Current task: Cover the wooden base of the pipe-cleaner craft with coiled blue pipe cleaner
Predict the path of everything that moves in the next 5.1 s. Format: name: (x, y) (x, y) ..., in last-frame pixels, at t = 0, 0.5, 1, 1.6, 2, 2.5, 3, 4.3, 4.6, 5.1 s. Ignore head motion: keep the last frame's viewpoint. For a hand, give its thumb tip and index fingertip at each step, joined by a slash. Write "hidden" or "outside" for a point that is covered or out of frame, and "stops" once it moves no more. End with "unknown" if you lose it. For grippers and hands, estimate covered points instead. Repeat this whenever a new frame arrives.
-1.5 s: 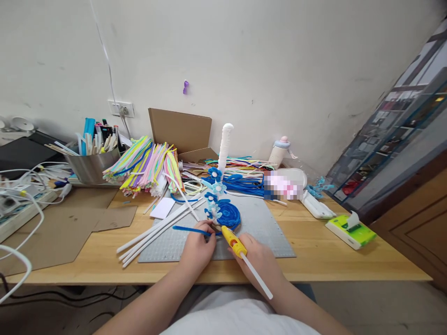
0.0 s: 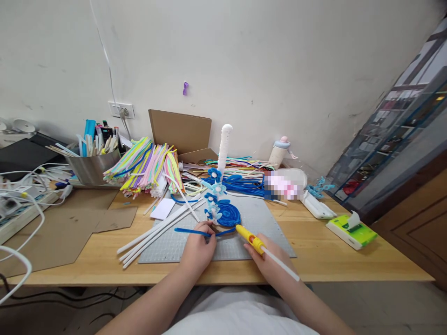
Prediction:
yellow hot glue gun: (252, 240) (275, 229) (276, 215) stops
blue pipe cleaner strand: (197, 232) (198, 232) (204, 238) (195, 224) (194, 228) (190, 226) (191, 227) (191, 221) (191, 221) (192, 212)
left hand: (213, 235)/(216, 237) (214, 235)/(217, 238) (214, 231)/(216, 233) (211, 226)/(213, 226) (211, 228)/(213, 229) (211, 230)/(213, 231) (211, 229)/(213, 230) (211, 222)/(211, 223) (211, 222)/(211, 223) (220, 240)/(225, 229)
right hand: (248, 244)/(254, 249) (268, 227)/(267, 238) (275, 211)/(285, 219) (240, 223)/(234, 223) (245, 223)/(236, 223) (247, 226)/(236, 228) (242, 225)/(231, 223) (236, 232)/(225, 230) stops

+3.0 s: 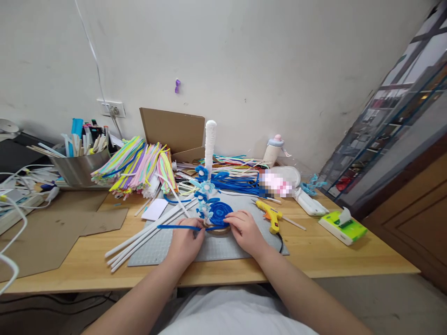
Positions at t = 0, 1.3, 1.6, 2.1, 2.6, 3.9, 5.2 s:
blue pipe cleaner strand: (183, 227) (183, 221) (183, 221) (183, 212) stops
left hand: (203, 229)/(205, 230) (203, 222)/(204, 223) (203, 222)/(203, 223) (213, 240)/(218, 229) (210, 241)/(216, 224) (215, 241)/(222, 225) (215, 242)/(222, 225)
right hand: (235, 224)/(223, 223) (228, 232)/(218, 230) (227, 232)/(218, 230) (228, 233)/(217, 230) (226, 224)/(224, 223) stops

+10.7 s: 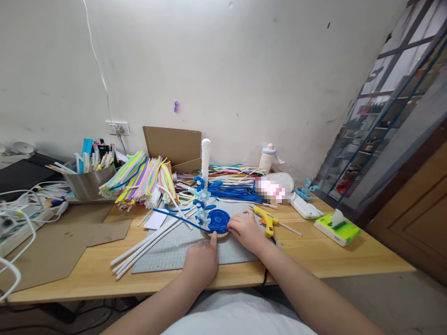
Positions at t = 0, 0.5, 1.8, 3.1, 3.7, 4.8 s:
blue pipe cleaner strand: (181, 220) (182, 219) (181, 218) (181, 219) (181, 219) (196, 208)
left hand: (211, 250)/(215, 232) (212, 251)/(215, 233) (221, 239)/(228, 233) (226, 254)/(228, 236) (215, 257)/(218, 237) (200, 235)/(204, 226)
right hand: (231, 227)/(228, 231) (230, 227)/(229, 231) (231, 226)/(228, 229) (233, 228)/(226, 224) (226, 235)/(217, 228) (237, 222)/(233, 216)

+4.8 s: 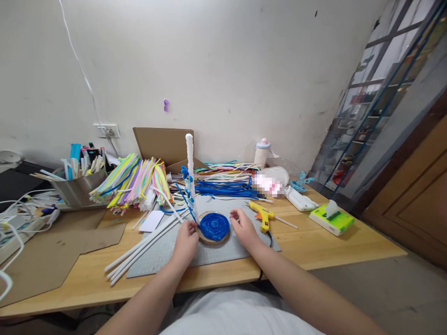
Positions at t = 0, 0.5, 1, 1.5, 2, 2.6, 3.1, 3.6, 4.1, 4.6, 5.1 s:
yellow hot glue gun: (263, 213) (263, 213) (258, 210) (264, 201) (227, 207) (211, 214) (210, 212) (210, 211) (209, 210) (210, 206) (234, 205)
left hand: (195, 235)/(199, 225) (205, 236)/(203, 223) (208, 242)/(203, 226) (209, 246)/(206, 229) (209, 251)/(209, 232) (208, 251)/(210, 232) (207, 252)/(210, 235) (207, 250)/(209, 232) (207, 250)/(209, 232) (206, 251)/(209, 232) (188, 223)/(186, 214)
right hand: (232, 220)/(228, 214) (226, 223)/(222, 218) (255, 212)/(260, 224) (261, 211)/(262, 214) (222, 213)/(226, 221) (208, 220)/(210, 224) unknown

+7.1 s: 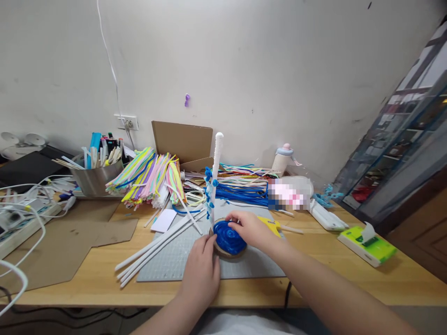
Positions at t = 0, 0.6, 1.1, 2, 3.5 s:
left hand: (214, 255)/(219, 235) (222, 263)/(225, 242) (222, 264)/(225, 241) (220, 264)/(224, 242) (228, 264)/(225, 238)
right hand: (230, 224)/(225, 223) (219, 226)/(217, 228) (219, 220)/(218, 222) (224, 220)/(218, 225) (221, 230)/(217, 226)

